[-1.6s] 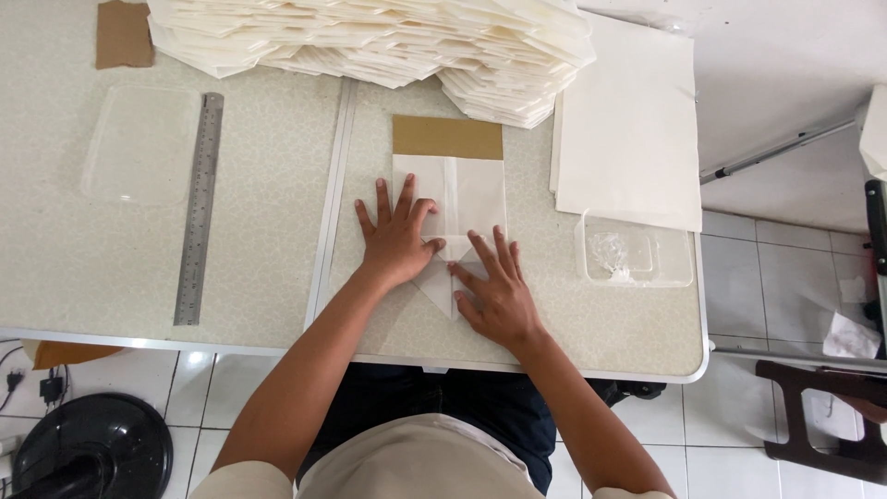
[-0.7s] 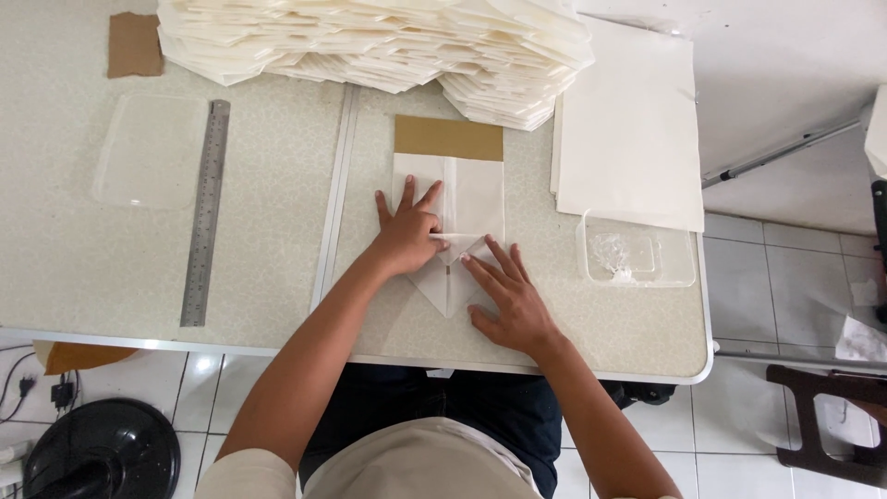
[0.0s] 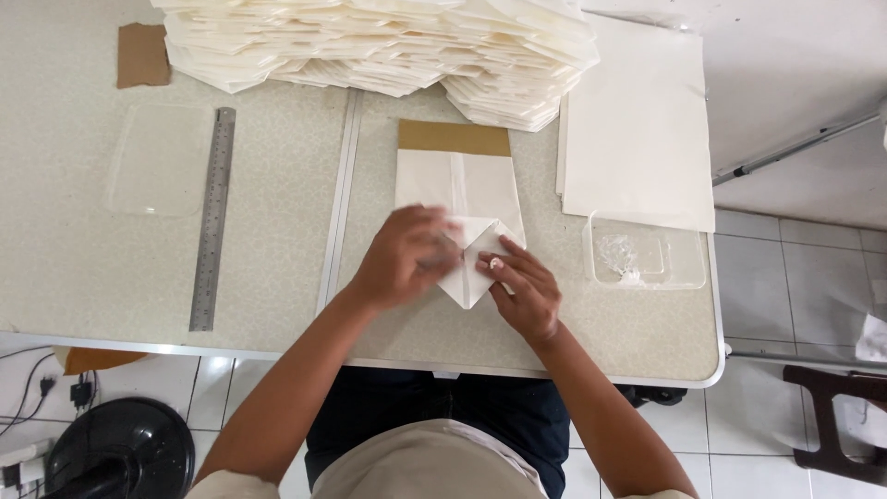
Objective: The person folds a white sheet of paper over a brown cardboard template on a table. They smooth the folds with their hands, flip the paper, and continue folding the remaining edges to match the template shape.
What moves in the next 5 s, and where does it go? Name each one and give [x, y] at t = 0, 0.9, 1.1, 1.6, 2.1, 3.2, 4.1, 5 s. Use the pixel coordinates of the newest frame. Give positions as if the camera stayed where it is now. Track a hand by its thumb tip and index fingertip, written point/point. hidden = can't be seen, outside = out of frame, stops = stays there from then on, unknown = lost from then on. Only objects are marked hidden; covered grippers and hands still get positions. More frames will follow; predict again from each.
folded white paper bag: [460, 215] [451, 223] [449, 223] [449, 224] [447, 226] [450, 224] [451, 225] [453, 234]
left hand: [462, 264]/[457, 255] [441, 275]/[436, 279] [441, 271]/[436, 278] [444, 267]/[436, 277] [437, 267]/[433, 272] [420, 287]/[407, 253] [435, 272]/[424, 250] [440, 273]/[436, 281]
right hand: [482, 272]/[486, 262] [458, 277]/[460, 239] [458, 272]/[458, 233] [458, 271]/[452, 238] [458, 270]/[455, 230] [475, 290]/[475, 247] [461, 271]/[468, 209] [475, 278]/[455, 251]

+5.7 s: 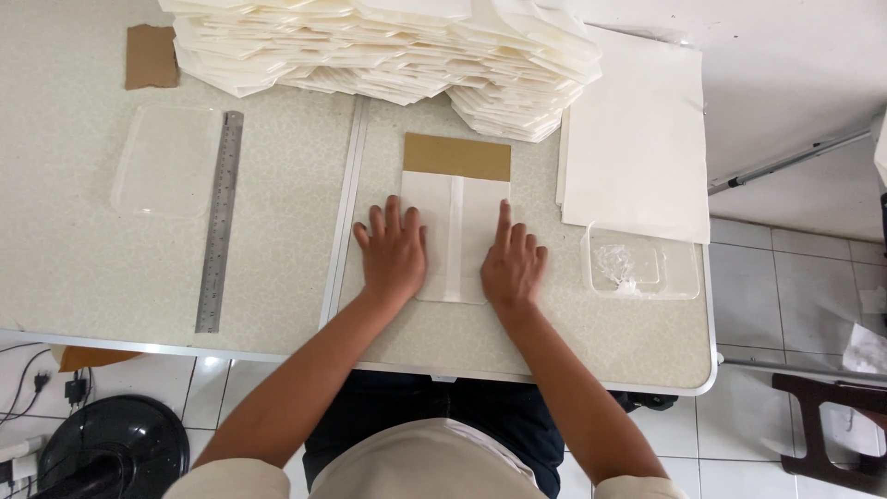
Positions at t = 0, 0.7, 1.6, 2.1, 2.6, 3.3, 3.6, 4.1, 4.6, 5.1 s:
folded white paper bag: [455, 236] [456, 233] [473, 250] [473, 206] [443, 208] [328, 173] [415, 205] [466, 262] [455, 241] [450, 250]
brown cardboard template: [457, 158] [457, 158] [493, 169] [565, 184] [551, 211] [527, 204] [517, 220] [489, 189] [460, 166] [460, 166]
left hand: [420, 228]/[414, 223] [399, 220]/[392, 195] [397, 218]/[395, 206] [404, 224]/[402, 229] [369, 208]/[369, 220] [247, 150]/[267, 161] [345, 195]/[344, 191] [418, 239]/[419, 203] [415, 258]/[401, 220] [413, 256]/[391, 216]
right hand: [502, 245]/[507, 204] [511, 234]/[525, 195] [504, 180]/[524, 104] [572, 197]/[619, 161] [577, 217]/[634, 193] [606, 216]/[653, 188] [564, 233]/[607, 193] [543, 260]/[553, 207] [414, 310]/[418, 248] [400, 279]/[399, 216]

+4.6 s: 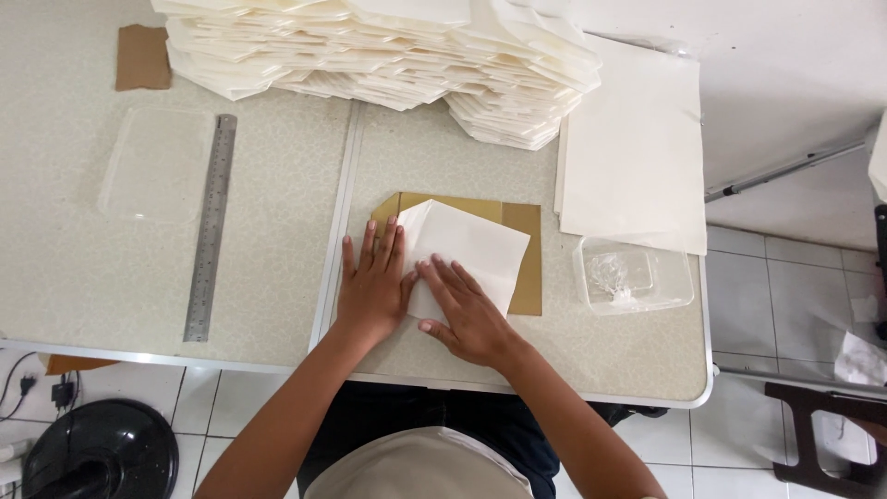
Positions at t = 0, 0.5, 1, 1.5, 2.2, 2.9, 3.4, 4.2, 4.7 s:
folded white paper bag: [457, 255] [451, 264] [446, 269] [447, 269] [445, 268] [456, 260] [455, 262] [459, 223] [455, 225]
left hand: [416, 271]/[402, 232] [414, 269]/[392, 228] [412, 269]/[390, 227] [415, 269]/[392, 226] [410, 261]/[395, 220] [409, 212]/[398, 185] [411, 208]/[400, 186] [398, 200]/[410, 181] [407, 199]/[403, 186]
right hand: [415, 326]/[420, 262] [401, 293]/[401, 228] [416, 236]/[422, 190] [411, 273]/[406, 223] [430, 243]/[448, 196] [402, 289]/[406, 226] [392, 334]/[376, 275] [451, 288]/[436, 282] [432, 293]/[415, 278]

